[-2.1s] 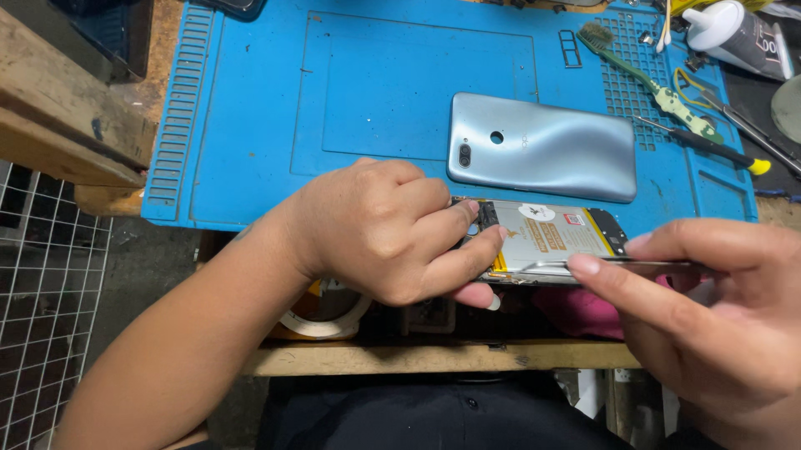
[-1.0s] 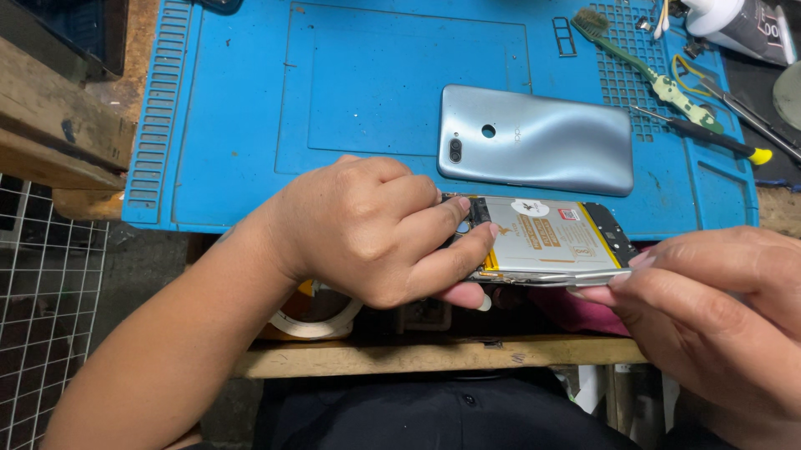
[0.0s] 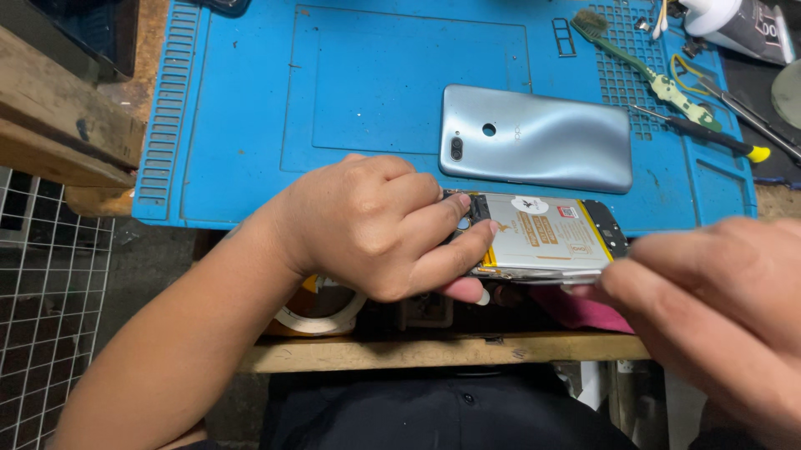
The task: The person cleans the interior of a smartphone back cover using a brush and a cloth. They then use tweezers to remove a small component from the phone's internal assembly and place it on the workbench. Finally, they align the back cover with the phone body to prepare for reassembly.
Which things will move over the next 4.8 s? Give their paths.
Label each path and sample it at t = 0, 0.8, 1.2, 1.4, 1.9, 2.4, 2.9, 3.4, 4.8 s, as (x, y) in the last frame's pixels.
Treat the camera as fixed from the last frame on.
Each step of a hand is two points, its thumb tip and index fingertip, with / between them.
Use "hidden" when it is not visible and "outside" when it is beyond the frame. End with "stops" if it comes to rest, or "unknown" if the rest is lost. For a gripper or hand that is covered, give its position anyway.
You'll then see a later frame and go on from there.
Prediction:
curved metal tweezers: (583, 278) (562, 255) (550, 247) (552, 248) (579, 266) (546, 292) (527, 306) (529, 354) (559, 271)
right hand: (629, 318)/(602, 271) (589, 262)/(577, 234) (573, 251)/(571, 228) (574, 254)/(569, 232) (570, 274)/(563, 231) (538, 285)/(515, 259) (531, 270)/(514, 255) (513, 293)/(520, 286) (576, 267)/(579, 252)

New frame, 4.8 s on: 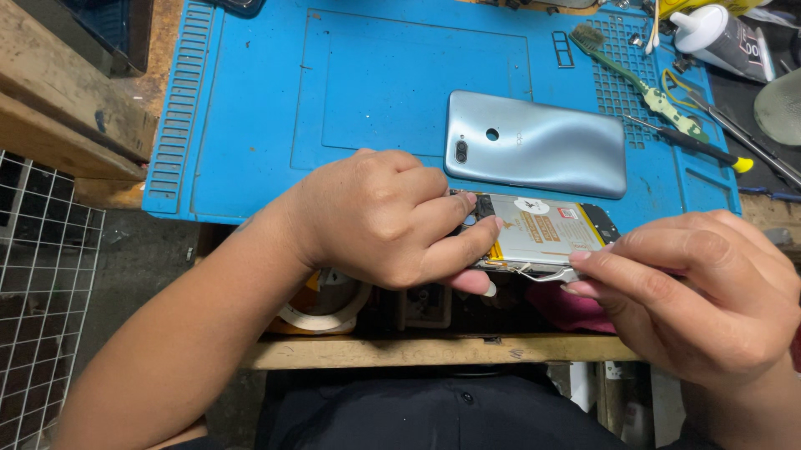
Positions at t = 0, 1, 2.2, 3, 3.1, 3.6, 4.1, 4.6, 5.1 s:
opened smartphone body with exposed battery: (531, 234) (531, 233) (523, 232) (531, 238) (534, 237) (546, 241) (556, 241) stops
curved metal tweezers: (563, 274) (541, 267) (530, 297) (608, 279) (618, 282) outside (713, 85) (726, 74) hidden
right hand: (579, 270)/(584, 255) (574, 265)/(556, 246) (536, 274)/(515, 258) (556, 252)/(576, 241) (577, 245)/(605, 235) (743, 82)/(728, 87) (669, 94)/(664, 80) (681, 76)/(666, 62) (690, 88)/(692, 53)

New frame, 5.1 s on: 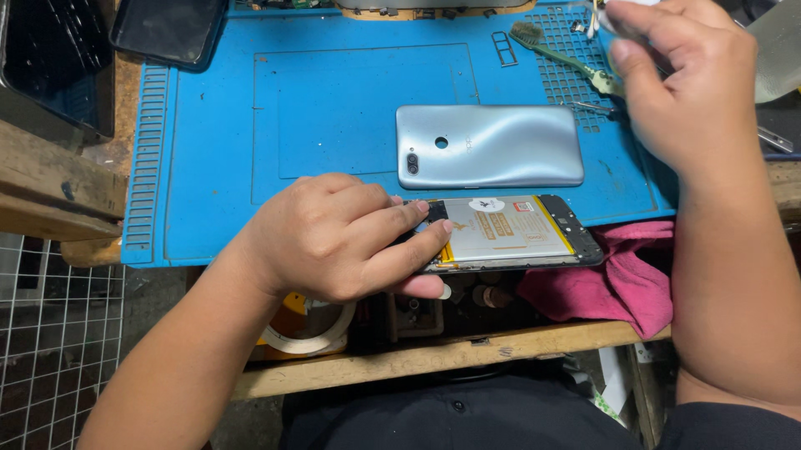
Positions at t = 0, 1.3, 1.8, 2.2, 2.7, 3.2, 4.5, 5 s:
right hand: (627, 60)/(619, 26) (539, 246)/(521, 225) (483, 272)/(474, 251) (588, 195)/(592, 211) (493, 278)/(483, 254) (532, 214)/(547, 202) (546, 228)/(576, 217) (692, 90)/(703, 64)

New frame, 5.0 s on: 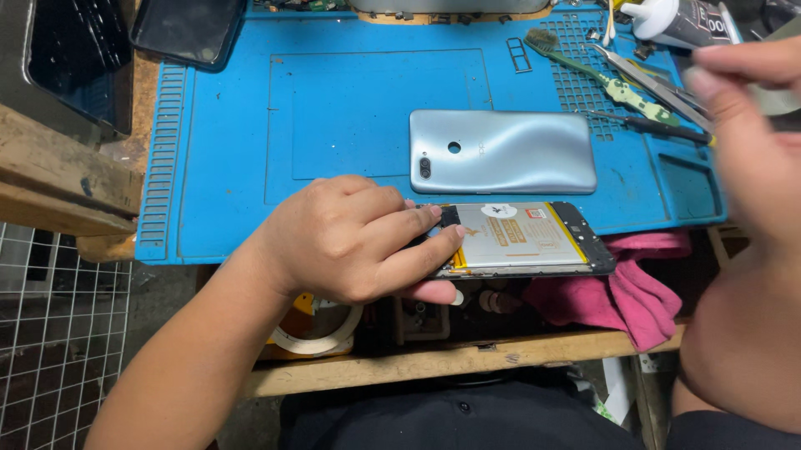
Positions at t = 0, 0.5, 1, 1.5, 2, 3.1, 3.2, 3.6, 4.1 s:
opened smartphone body with exposed battery: (506, 240) (510, 242) (502, 247) (500, 249) (500, 229) (478, 185) (478, 185) hidden hidden
light blue phone back cover: (503, 151) (503, 151) (503, 151) (509, 150) (564, 81) (562, 103) (538, 127) (479, 169) (479, 177)
left hand: (460, 294)/(448, 231) (462, 295)/(451, 230) (454, 307)/(443, 234) (427, 249)/(452, 233) (435, 214)/(462, 202) (391, 146)/(393, 112) (363, 117)/(362, 69) (352, 124)/(316, 43) (399, 147)/(405, 116)
right hand: (708, 99)/(720, 74) (641, 96)/(639, 66) (527, 197)/(523, 120) (528, 199)/(526, 110) (577, 149)/(651, 29) (576, 173)/(637, 38) (562, 187)/(601, 55) (508, 212)/(509, 105) (511, 222)/(506, 109)

